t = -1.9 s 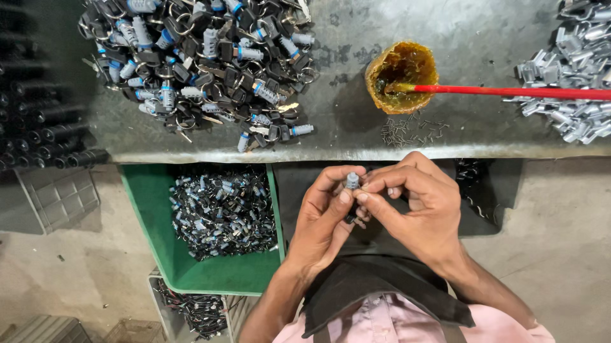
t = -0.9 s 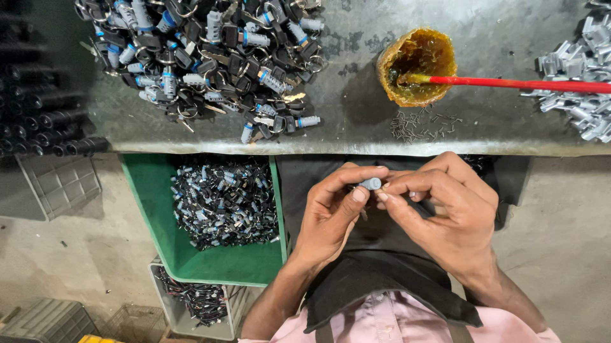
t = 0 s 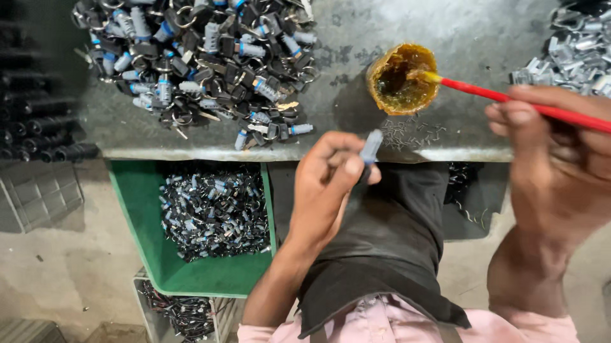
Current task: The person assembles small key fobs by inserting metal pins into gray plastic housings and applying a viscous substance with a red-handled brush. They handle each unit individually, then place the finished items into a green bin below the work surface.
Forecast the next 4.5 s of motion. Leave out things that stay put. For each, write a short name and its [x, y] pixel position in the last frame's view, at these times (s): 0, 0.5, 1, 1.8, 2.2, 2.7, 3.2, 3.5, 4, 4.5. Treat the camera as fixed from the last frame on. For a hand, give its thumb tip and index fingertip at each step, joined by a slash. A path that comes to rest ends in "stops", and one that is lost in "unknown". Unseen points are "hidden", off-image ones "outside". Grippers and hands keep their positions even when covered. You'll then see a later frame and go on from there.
red-handled brush: [511, 99] [506, 113] [493, 63] stops
gray lock cylinder with keys: [370, 149] [355, 170] hidden hidden hidden hidden hidden hidden hidden hidden
gray lock cylinder with keys: [301, 129] [301, 129] [302, 127] [304, 126] [333, 215] [263, 155] [300, 203] [274, 186] [203, 147] [191, 161]
bunch of black-headed keys: hidden hidden hidden hidden [356, 193] [430, 181] [341, 189] [351, 188] [363, 194] [366, 195]
left hand: [358, 158]/[363, 145] [334, 167]/[357, 146] [308, 133]/[314, 116] [306, 117]/[299, 93] [351, 198]/[337, 167] [270, 145]/[257, 128] [312, 191]/[307, 178] [289, 169]/[286, 146] [227, 120]/[227, 120] [204, 139]/[190, 126]
right hand: [529, 110]/[531, 105] [542, 123]/[542, 117] [425, 150]/[424, 131] [358, 169]/[358, 129] [385, 199]/[385, 197] [449, 175]/[440, 174] [361, 181]/[356, 181] [373, 175]/[366, 172] [378, 179]/[373, 180] [381, 182]/[378, 182]

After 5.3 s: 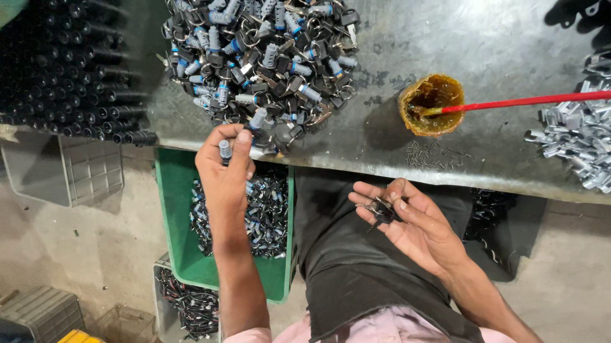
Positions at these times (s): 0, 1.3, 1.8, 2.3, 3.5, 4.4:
gray lock cylinder with keys: [225, 151] [282, 145] [290, 168] [340, 193] [363, 179] [377, 187]
bunch of black-headed keys: [381, 211] [401, 211] hidden hidden hidden hidden
gray lock cylinder with keys: [258, 119] [358, 126] stops
left hand: [245, 135]/[246, 135] [288, 140]/[281, 125] [298, 171]/[294, 157] [350, 199]/[356, 186] [365, 183]/[370, 166] [367, 192]/[378, 183]
right hand: [399, 201]/[394, 201] [426, 201]/[416, 200] unknown

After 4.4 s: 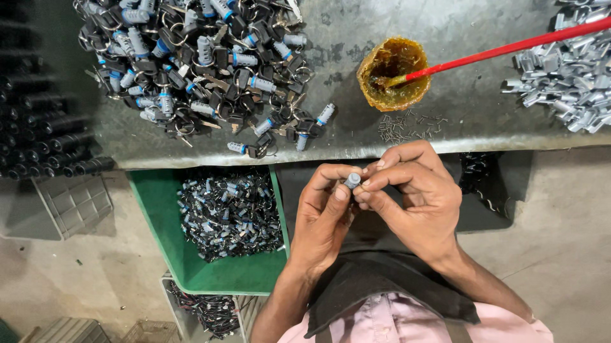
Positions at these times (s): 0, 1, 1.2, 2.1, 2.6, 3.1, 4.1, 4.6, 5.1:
red-handled brush: [496, 51] [496, 51] [495, 64] [497, 84] stops
gray lock cylinder with keys: [352, 181] [350, 180] [350, 129] hidden hidden hidden hidden hidden hidden
gray lock cylinder with keys: [326, 114] [326, 114] [326, 114] [326, 114] [297, 167] [326, 164] [339, 181] [344, 189] [350, 197]
gray lock cylinder with keys: [302, 141] [302, 141] [302, 141] [302, 141] [263, 171] [293, 143] [349, 205] [355, 185] [353, 186]
left hand: [342, 189]/[354, 176] [334, 190]/[342, 177] [334, 143]/[342, 131] [267, 202]/[257, 185] [270, 169]/[266, 154] [281, 153]/[298, 136] [354, 226]/[349, 192] [362, 200]/[353, 183] [345, 175]/[339, 158]
right hand: [364, 190]/[370, 182] [435, 147]/[474, 88] [480, 84]/[497, 64] [366, 168]/[363, 137] [356, 170]/[355, 152] [350, 200]/[354, 194] [371, 220]/[368, 211] [375, 202]/[377, 192] [368, 206]/[369, 200]

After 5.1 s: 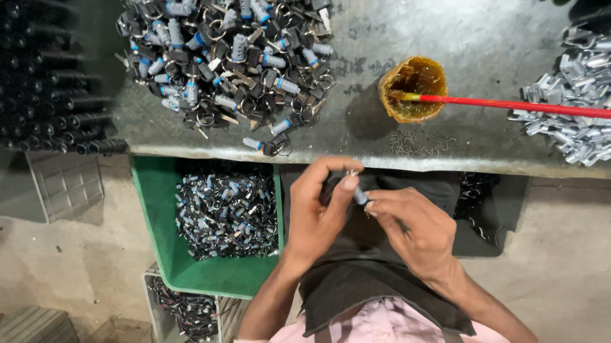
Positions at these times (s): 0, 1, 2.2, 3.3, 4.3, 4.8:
red-handled brush: [501, 105] [501, 105] [510, 109] [509, 69] stops
gray lock cylinder with keys: [360, 196] [320, 123] [320, 123] [320, 123] [298, 162] [353, 182]
gray lock cylinder with keys: [360, 188] [357, 188] [370, 156] hidden hidden hidden
left hand: [362, 172]/[357, 157] [350, 199]/[357, 183] [354, 174]/[356, 160] [285, 195]/[279, 179] [305, 157]/[308, 151] [348, 191]/[360, 173]
right hand: [376, 207]/[378, 201] [367, 200]/[375, 190] [488, 127]/[507, 107] [409, 168]/[410, 144] [368, 174]/[374, 139] [368, 196]/[374, 189]

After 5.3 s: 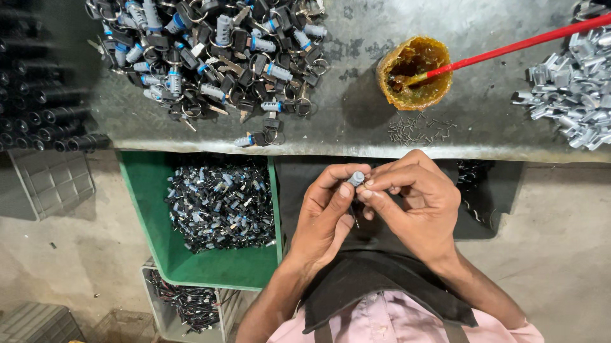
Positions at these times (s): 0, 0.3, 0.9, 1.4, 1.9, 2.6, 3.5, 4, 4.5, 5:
red-handled brush: [506, 50] [506, 50] [533, 103] [531, 110] [522, 146] [522, 146] [522, 146] [522, 146] [520, 110] [510, 50]
gray lock cylinder with keys: [243, 142] [243, 142] [243, 142] [243, 142] [256, 149] [346, 177] [364, 176] [366, 179] [383, 113] hidden
gray lock cylinder with keys: [356, 179] [362, 191] [376, 153] [364, 161] hidden hidden hidden hidden hidden hidden
left hand: [346, 189]/[361, 174] [348, 193]/[367, 178] [361, 163]/[366, 151] [342, 167]/[362, 143] [258, 155]/[245, 141] [337, 175]/[364, 175] [352, 184]/[371, 170] [356, 186]/[367, 166] [360, 133]/[373, 126] [287, 232]/[286, 217]
right hand: [367, 192]/[373, 184] [372, 203]/[387, 178] [536, 105]/[536, 97] [543, 120]/[546, 108] [390, 144]/[393, 120] [386, 189]/[394, 181] [375, 189]/[381, 181] [442, 166]/[485, 136] [551, 112]/[549, 112] [435, 150]/[434, 126]

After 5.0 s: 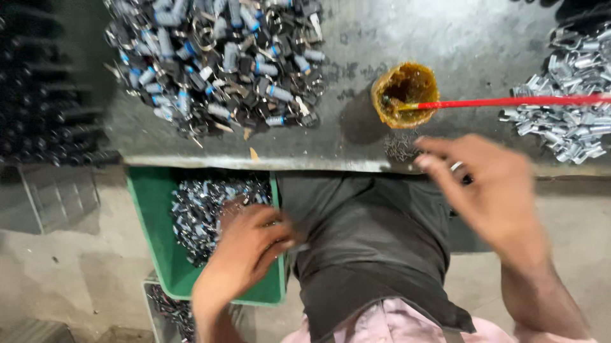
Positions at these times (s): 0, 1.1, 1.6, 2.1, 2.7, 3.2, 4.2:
gray lock cylinder with keys: [275, 121] [344, 185] [352, 187] [361, 201] [334, 188] [351, 188] [360, 195]
left hand: [285, 236]/[284, 222] [345, 196]/[352, 178] [349, 198]/[340, 190] [357, 207]/[349, 198] [332, 190]/[346, 181] [343, 195]/[354, 185] [346, 195]/[364, 191]
right hand: [421, 158]/[419, 136] [369, 197]/[375, 188] [363, 198]/[373, 192] [367, 208]/[379, 185] [381, 189]/[382, 190] [360, 201]/[366, 196] [371, 206]/[381, 196]

